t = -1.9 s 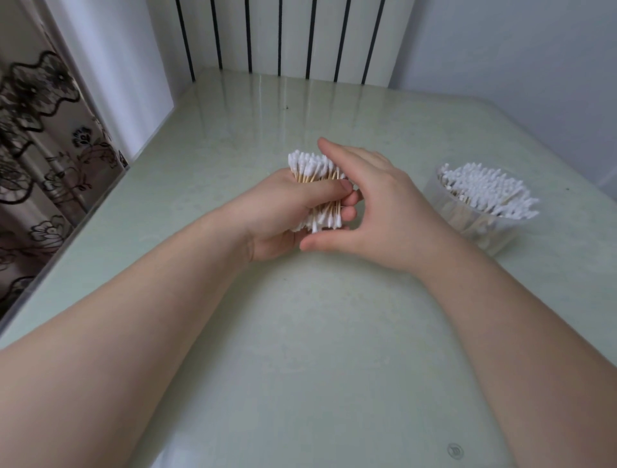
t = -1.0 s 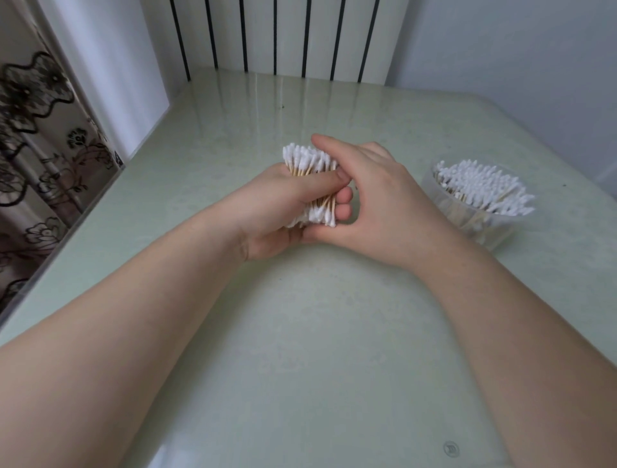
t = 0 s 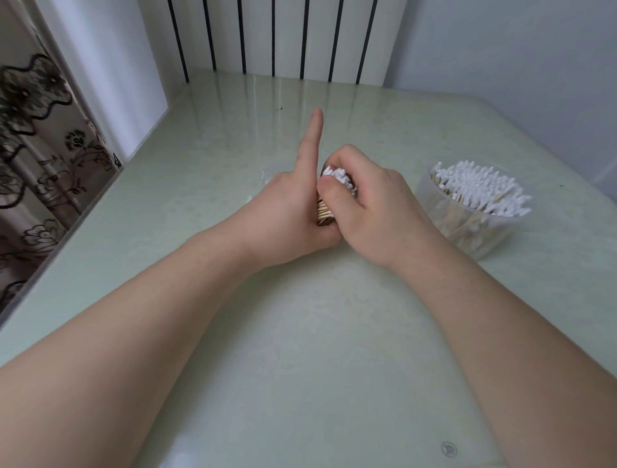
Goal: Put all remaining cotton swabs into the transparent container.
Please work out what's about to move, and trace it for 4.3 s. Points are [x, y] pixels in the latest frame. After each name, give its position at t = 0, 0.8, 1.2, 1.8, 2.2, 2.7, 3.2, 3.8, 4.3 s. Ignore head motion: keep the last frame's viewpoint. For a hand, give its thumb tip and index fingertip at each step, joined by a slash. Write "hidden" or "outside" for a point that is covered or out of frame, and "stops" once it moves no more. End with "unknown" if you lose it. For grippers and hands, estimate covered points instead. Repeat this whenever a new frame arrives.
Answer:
bunch of cotton swabs: [331, 198] [338, 195] [325, 197] [343, 177] [495, 147] [510, 167] [487, 187] [479, 191] [467, 194]
left hand: [344, 224]/[313, 107] [349, 206]/[343, 131] [282, 128]/[339, 141] [298, 118]/[344, 133] [416, 195]/[402, 138] [480, 232]/[427, 153] [507, 245]/[448, 128] [504, 252]/[438, 135] [504, 255]/[444, 152]
right hand: [320, 174]/[330, 182] [344, 142]/[357, 182] [344, 147]/[325, 168] [353, 125]/[351, 155] [537, 83]/[530, 138] [549, 102]/[555, 153] [498, 129]/[509, 161] [496, 131]/[511, 155] [478, 136]/[497, 165]

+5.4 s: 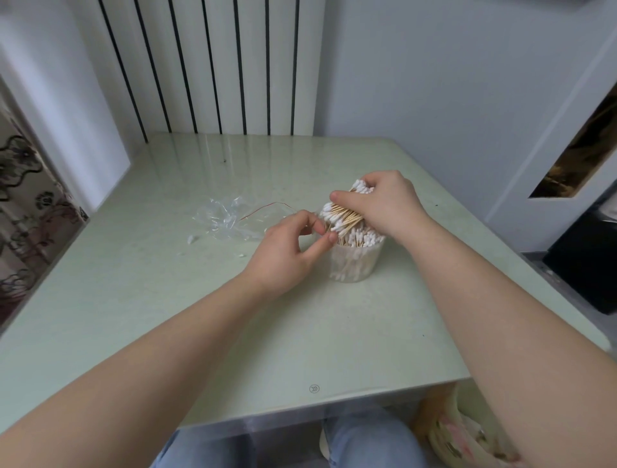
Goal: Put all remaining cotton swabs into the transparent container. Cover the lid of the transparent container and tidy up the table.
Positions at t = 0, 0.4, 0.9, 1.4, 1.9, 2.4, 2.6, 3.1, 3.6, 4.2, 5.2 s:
bunch of cotton swabs: [347, 208] [336, 217] [335, 229] [338, 235] hidden hidden hidden hidden hidden hidden hidden
round transparent lid: hidden hidden hidden hidden hidden hidden hidden hidden [399, 229] [410, 163] [346, 224]
left hand: [334, 232]/[323, 235] [338, 230]/[319, 227] [313, 238]/[303, 212] [318, 227]/[326, 218] [324, 208]/[318, 198] [315, 208]/[315, 213] [306, 215]/[311, 214] [317, 220]/[302, 195] [324, 223]/[315, 198] [314, 194]/[313, 173] [311, 214]/[319, 196]
right hand: [331, 193]/[363, 203] [317, 211]/[339, 211] [332, 192]/[337, 217] [345, 217]/[334, 221] [337, 236]/[332, 205] [332, 264]/[329, 225] [333, 259]/[327, 230] [342, 229]/[350, 200] [401, 237]/[398, 225] [446, 173]/[438, 175] [375, 211]/[368, 199]

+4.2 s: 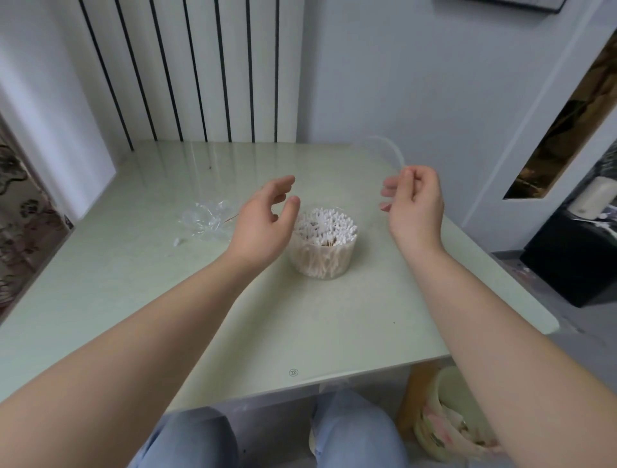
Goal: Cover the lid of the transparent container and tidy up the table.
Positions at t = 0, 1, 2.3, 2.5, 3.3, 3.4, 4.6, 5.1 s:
round transparent container: [323, 246] [323, 246] [341, 222] [355, 219] [360, 221] stops
round transparent lid: [378, 166] [324, 224] [342, 204] [356, 203] [363, 205] stops
clear plastic zip bag: [210, 221] [210, 221] [210, 221] [210, 221] [210, 221] [210, 221] [185, 218] [191, 220]
left hand: [291, 195]/[291, 176] [290, 214]/[298, 198] [334, 226]/[319, 197] [349, 221]/[340, 201] [230, 218]/[236, 202] [204, 215]/[210, 198] [159, 193]/[170, 193] [160, 189]/[168, 211]
right hand: [410, 175]/[403, 177] [349, 210]/[344, 200] [361, 205]/[371, 195] [375, 207]/[386, 192] [274, 239]/[271, 233] [258, 240]/[259, 230] [264, 196]/[255, 186] [257, 205]/[265, 179]

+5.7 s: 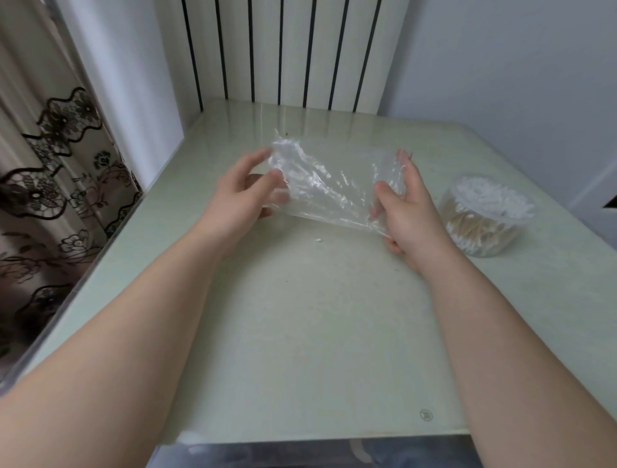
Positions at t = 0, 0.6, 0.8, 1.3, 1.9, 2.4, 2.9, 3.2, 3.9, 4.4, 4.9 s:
clear plastic zip bag: [333, 188] [347, 185] [344, 193] [336, 198] [323, 207] [323, 205] [332, 220] [323, 223] [326, 217] [319, 194] [328, 187]
left hand: [278, 169]/[275, 153] [277, 196]/[277, 174] [263, 204]/[288, 171] [255, 161]/[257, 157] [255, 168]/[253, 163] [252, 161]/[253, 164] [273, 162]/[281, 177] [285, 191]/[291, 177] [296, 207]/[298, 169] [274, 158]/[274, 183] [288, 192]/[294, 179]
right hand: [382, 181]/[402, 144] [397, 190]/[421, 157] [391, 191]/[413, 151] [379, 194]/[402, 141] [373, 193]/[389, 147] [382, 189]/[415, 162] [377, 194]/[389, 160] [369, 185]/[394, 153] [351, 211]/[355, 175] [352, 204]/[358, 184] [368, 192]/[360, 171]

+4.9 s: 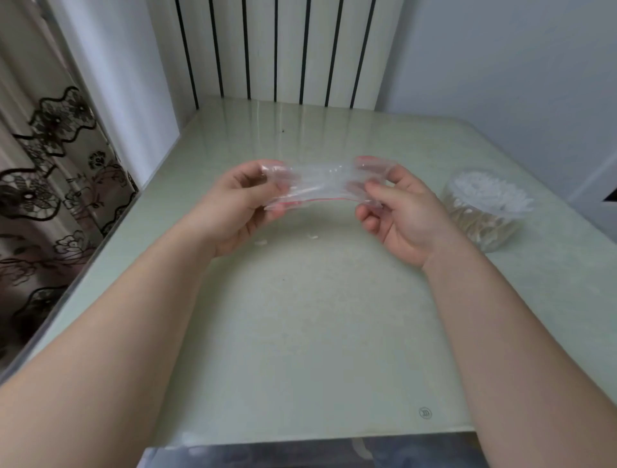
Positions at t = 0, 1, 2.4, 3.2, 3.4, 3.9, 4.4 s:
clear plastic zip bag: [323, 183] [330, 216] [528, 231] outside outside outside outside
left hand: [284, 189]/[289, 176] [320, 220]/[312, 211] [520, 225]/[521, 214] outside outside outside outside
right hand: [364, 188]/[356, 167] [327, 210]/[328, 202] [542, 215]/[551, 225] outside outside outside outside

